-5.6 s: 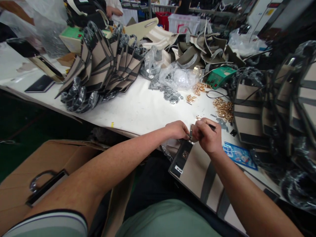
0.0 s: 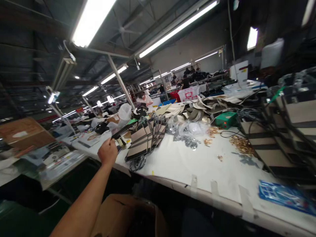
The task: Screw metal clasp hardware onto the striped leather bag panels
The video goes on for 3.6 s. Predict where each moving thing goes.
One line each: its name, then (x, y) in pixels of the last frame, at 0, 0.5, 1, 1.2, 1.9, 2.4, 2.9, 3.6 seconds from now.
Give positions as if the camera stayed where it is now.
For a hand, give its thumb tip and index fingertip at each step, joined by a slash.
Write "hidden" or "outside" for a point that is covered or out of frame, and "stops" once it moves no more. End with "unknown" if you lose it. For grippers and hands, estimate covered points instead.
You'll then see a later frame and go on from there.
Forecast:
beige and black striped bag panel: hidden (182, 197) outside outside outside (204, 211) (207, 211) (202, 204)
screwdriver with wrapped handle: hidden (263, 236) hidden hidden hidden outside outside (288, 211)

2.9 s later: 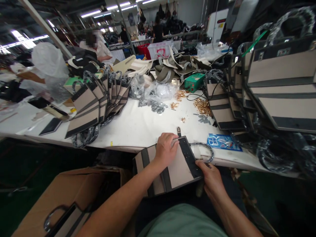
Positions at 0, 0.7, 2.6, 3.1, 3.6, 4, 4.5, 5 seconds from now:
beige and black striped bag panel: (165, 169) (162, 164) (184, 143) (183, 143) (181, 153) (166, 166) stops
screwdriver with wrapped handle: (200, 186) (224, 156) (205, 130) stops
left hand: (178, 143)/(180, 138) (180, 155)/(183, 146) unknown
right hand: (196, 159)/(196, 161) (207, 151)/(210, 157) (186, 143)/(185, 138) (183, 146)/(184, 138) (185, 146)/(184, 139) (187, 147)/(182, 140) stops

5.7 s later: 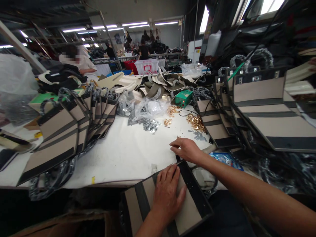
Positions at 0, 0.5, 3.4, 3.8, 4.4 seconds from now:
beige and black striped bag panel: (163, 204) (163, 203) hidden (185, 189) (169, 203)
small slotted metal plate: hidden (198, 136) hidden hidden (183, 167)
right hand: (173, 147)/(170, 147) (199, 137)/(196, 135) (180, 169)/(180, 166) (185, 166)/(183, 164) (188, 168)/(186, 171)

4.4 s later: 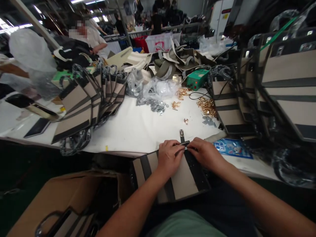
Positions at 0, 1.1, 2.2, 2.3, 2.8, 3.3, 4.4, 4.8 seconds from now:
beige and black striped bag panel: (168, 174) (166, 174) (165, 176) (166, 177) (159, 172) (158, 171) (164, 174) (163, 174)
square metal clasp backing plate: hidden hidden hidden hidden hidden (163, 108) (192, 164) (192, 166)
left hand: (182, 151)/(185, 149) (185, 153)/(185, 150) (186, 158)/(185, 150) (186, 158)/(185, 150) (188, 160)/(185, 150) stops
right hand: (190, 148)/(187, 151) (197, 162)/(197, 157) (193, 143)/(192, 142) (185, 133)/(185, 133) (162, 112)/(164, 110) (165, 111)/(165, 110) (196, 167)/(197, 170) (195, 168)/(195, 168)

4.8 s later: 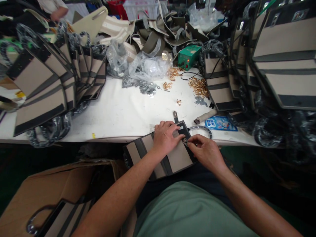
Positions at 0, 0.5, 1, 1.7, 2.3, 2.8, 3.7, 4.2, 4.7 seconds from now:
beige and black striped bag panel: (158, 153) (158, 153) (158, 152) (178, 138) (169, 142) (175, 138) (164, 153) (163, 158) (165, 155)
screwdriver with wrapped handle: (205, 117) (205, 117) (205, 117) (205, 117) (200, 117) (203, 99) (195, 116) (185, 118) (190, 114)
left hand: (183, 136)/(179, 129) (183, 136)/(179, 129) (183, 135)/(179, 129) (181, 131)/(177, 125) (177, 128)/(177, 126) (175, 128)/(175, 125) (177, 129)/(179, 127) (176, 129)/(175, 124) (177, 128)/(173, 128)
right hand: (189, 143)/(188, 144) (190, 144)/(187, 143) (189, 144)/(185, 137) (186, 142)/(185, 139) (206, 119)/(201, 114) (206, 103)/(205, 92) (196, 103)/(199, 111) (179, 114)/(182, 121) (182, 109)/(187, 117)

